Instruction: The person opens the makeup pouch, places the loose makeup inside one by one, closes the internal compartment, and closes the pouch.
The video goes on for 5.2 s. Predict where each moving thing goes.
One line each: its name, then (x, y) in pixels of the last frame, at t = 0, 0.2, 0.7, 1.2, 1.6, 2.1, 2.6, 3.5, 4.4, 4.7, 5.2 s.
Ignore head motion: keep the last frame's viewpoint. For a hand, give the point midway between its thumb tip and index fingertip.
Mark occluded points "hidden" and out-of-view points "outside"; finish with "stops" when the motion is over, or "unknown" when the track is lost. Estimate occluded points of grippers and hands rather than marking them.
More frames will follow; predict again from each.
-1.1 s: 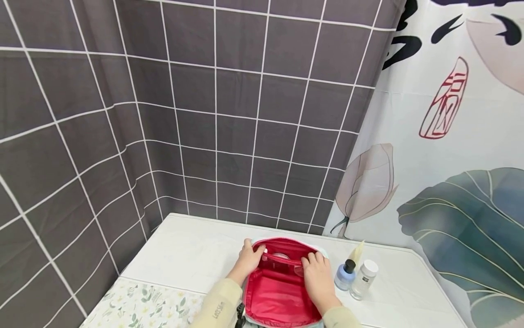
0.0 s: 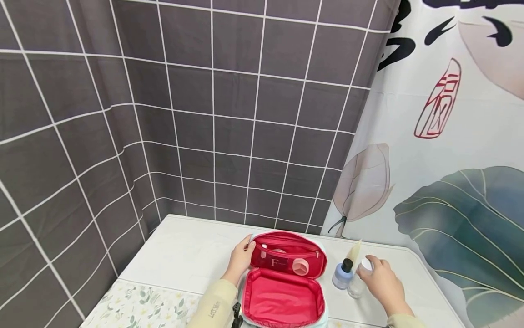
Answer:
clear bottle with white cap: (359, 280) (358, 280) (358, 277) (349, 276) (323, 272) (294, 268) (282, 274) (277, 281) (276, 285) stops
right hand: (368, 264) (368, 266) (364, 262) (352, 261) (337, 260) (312, 265) (301, 276) (298, 285) (346, 260) (349, 266) (348, 266)

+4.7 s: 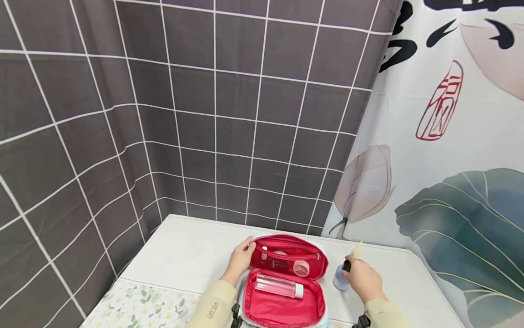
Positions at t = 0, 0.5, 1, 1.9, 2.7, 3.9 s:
blue bottle with black cap: (342, 276) (341, 275) (291, 286) (263, 296) stops
cream cosmetic tube: (356, 252) (356, 252) (356, 252) (356, 252) (346, 266) (316, 279)
right hand: (349, 267) (349, 267) (304, 276) (282, 300) (344, 248) (333, 269)

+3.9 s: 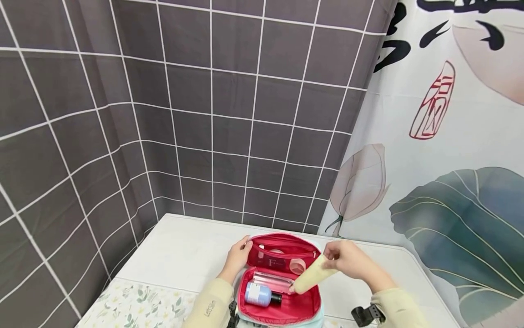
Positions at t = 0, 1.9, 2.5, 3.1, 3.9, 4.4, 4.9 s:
cream cosmetic tube: (312, 275) (300, 310) stops

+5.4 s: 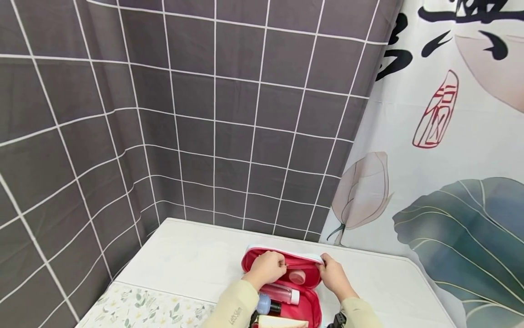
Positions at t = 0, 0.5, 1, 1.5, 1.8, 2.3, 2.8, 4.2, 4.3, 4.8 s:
left hand: (285, 271) (276, 270) (271, 269) (264, 266) (261, 265) (259, 264) (256, 261) (246, 250) (248, 255) (254, 277)
right hand: (324, 267) (324, 267) (324, 266) (324, 266) (325, 266) (324, 266) (324, 266) (325, 263) (324, 270) (327, 299)

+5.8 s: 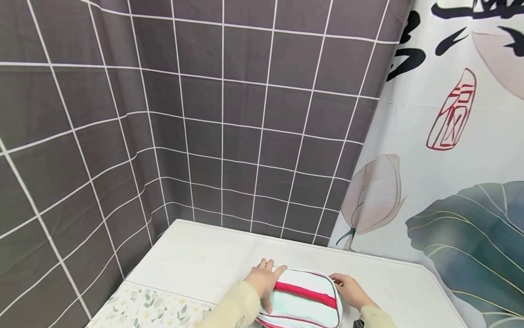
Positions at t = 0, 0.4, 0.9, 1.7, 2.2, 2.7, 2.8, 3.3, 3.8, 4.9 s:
light blue makeup pouch with red lining: (300, 300) (300, 299) (298, 298) (297, 289) (295, 286) (294, 285) (294, 285) (292, 285) (290, 284) (282, 281)
left hand: (282, 290) (282, 292) (281, 289) (279, 285) (278, 284) (278, 283) (278, 283) (278, 283) (278, 282) (279, 277)
right hand: (334, 285) (339, 287) (343, 287) (344, 287) (341, 287) (337, 286) (337, 287) (328, 298) (311, 306) (316, 285)

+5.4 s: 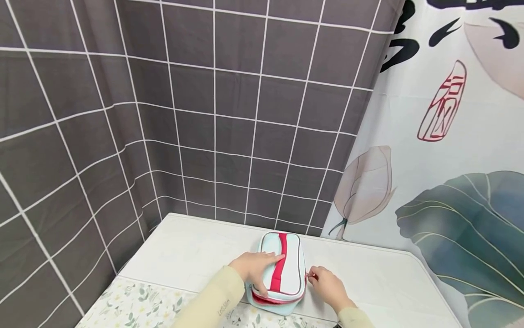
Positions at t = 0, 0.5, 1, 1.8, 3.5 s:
light blue makeup pouch with red lining: (278, 272) (278, 273) (277, 272) (272, 276) (270, 281)
left hand: (279, 278) (281, 277) (282, 274) (297, 291) (251, 249)
right hand: (313, 282) (305, 309) (311, 298) (321, 283) (313, 298)

